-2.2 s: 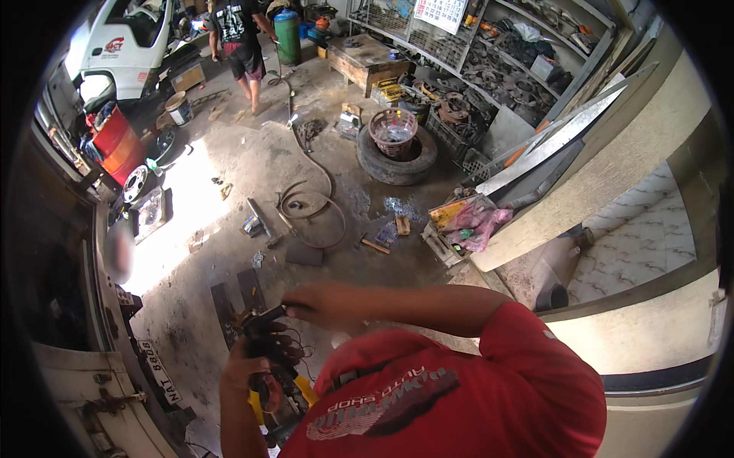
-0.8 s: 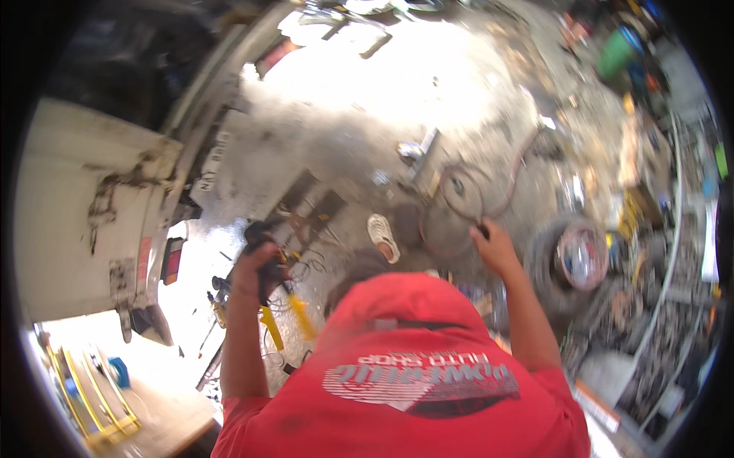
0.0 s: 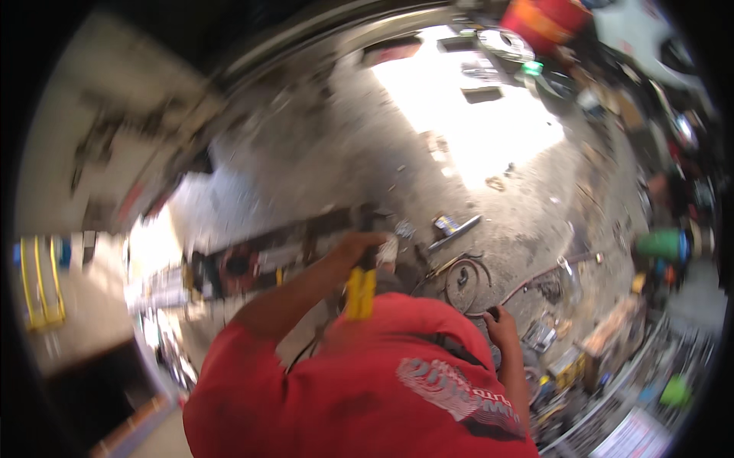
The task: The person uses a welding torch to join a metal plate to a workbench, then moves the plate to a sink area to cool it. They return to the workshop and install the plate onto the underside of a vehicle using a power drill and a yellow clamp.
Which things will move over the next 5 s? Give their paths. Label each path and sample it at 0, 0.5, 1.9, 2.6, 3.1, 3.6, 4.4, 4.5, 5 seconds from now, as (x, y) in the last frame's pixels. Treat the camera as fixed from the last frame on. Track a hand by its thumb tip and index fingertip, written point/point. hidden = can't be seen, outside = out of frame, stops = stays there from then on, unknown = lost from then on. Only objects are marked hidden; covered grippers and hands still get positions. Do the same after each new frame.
rivet gun with yellow handles: (367, 243) (320, 345) (184, 424) (187, 410) (193, 410) (182, 385) (161, 377) (157, 373) (154, 368)
small black cylindrical part: (493, 313) (493, 320) hidden hidden hidden (229, 395) (291, 326) (283, 315) (196, 250)
left hand: (381, 240)/(379, 244) (331, 351)/(332, 337) (192, 431)/(194, 418) (197, 419)/(203, 408) (200, 420)/(203, 411) (190, 400)/(192, 385) (167, 381)/(166, 368) (164, 378)/(163, 367) (160, 370)/(159, 361)
right hand: (484, 313)/(488, 310) (484, 324)/(487, 319) (190, 431)/(195, 429) (191, 416)/(198, 413) (195, 408)/(210, 411) (219, 389)/(231, 389) (285, 333)/(295, 328) (276, 322)/(286, 316) (189, 259)/(198, 254)

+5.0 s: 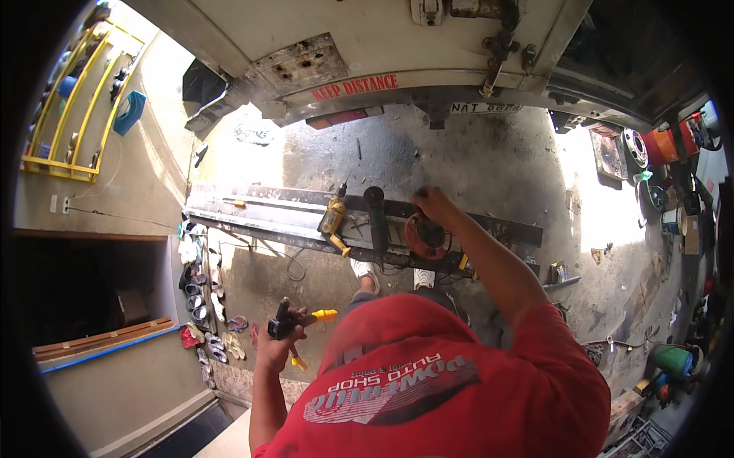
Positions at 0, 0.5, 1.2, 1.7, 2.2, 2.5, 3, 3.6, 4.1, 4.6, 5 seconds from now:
rivet gun with yellow handles: (284, 323) (247, 251) (298, 102) (295, 108) (301, 108) (304, 110) (310, 110) (309, 113) (291, 168) (283, 182) (288, 187)
small black cylindrical part: (421, 195) (343, 88) (369, 87) (350, 110) (395, 171) (410, 184) (416, 184) (411, 180) hidden hidden hidden
silver blind rivet: hidden hidden hidden hidden hidden hidden hidden hidden (332, 135) (302, 139) (290, 155)
left hand: (300, 330)/(297, 314) (259, 256)/(262, 242) (308, 109)/(292, 78) (309, 114)/(296, 80) (310, 115)/(317, 96) (312, 113)/(303, 88) (315, 119)/(322, 100) (314, 123)/(319, 105) (297, 185)/(303, 169) (292, 204)/(297, 187) (295, 208)/(302, 191)
right hand: (409, 200)/(414, 200) (346, 69)/(347, 74) (359, 81)/(367, 79) (357, 99)/(358, 98) (400, 161)/(400, 165) (410, 178)/(411, 181) (420, 181)/(421, 180) (413, 170)/(411, 166) (336, 144)/(336, 136) (302, 143)/(299, 134) (290, 163)/(298, 149)

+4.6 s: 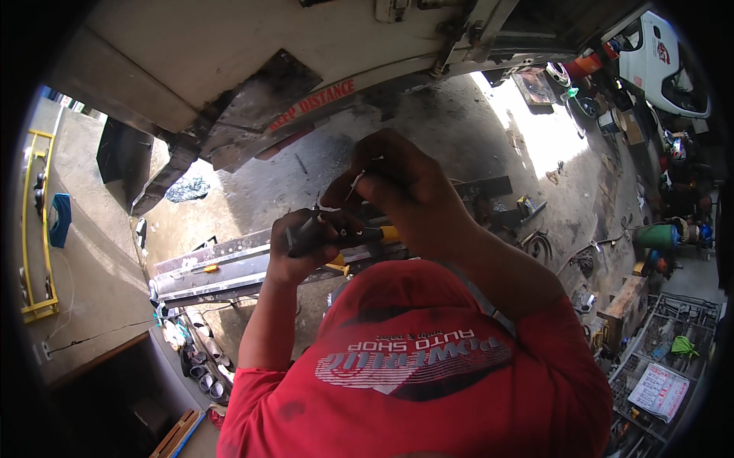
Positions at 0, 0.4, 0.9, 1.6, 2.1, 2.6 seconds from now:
rivet gun with yellow handles: (312, 234) (314, 236) (315, 235) (326, 229) (338, 258) (378, 250)
silver blind rivet: (357, 181) (347, 204) (349, 206) hidden hidden hidden
left hand: (335, 254)/(330, 232) (335, 256)/(332, 234) (337, 254)/(332, 230) (351, 244)/(348, 223) (351, 274)/(356, 261) (382, 271)/(381, 256)
right hand: (359, 186)/(350, 176) (353, 214)/(355, 195) (355, 213)/(357, 196) (398, 176)/(392, 177) (389, 263)/(388, 256) (415, 261)/(411, 258)

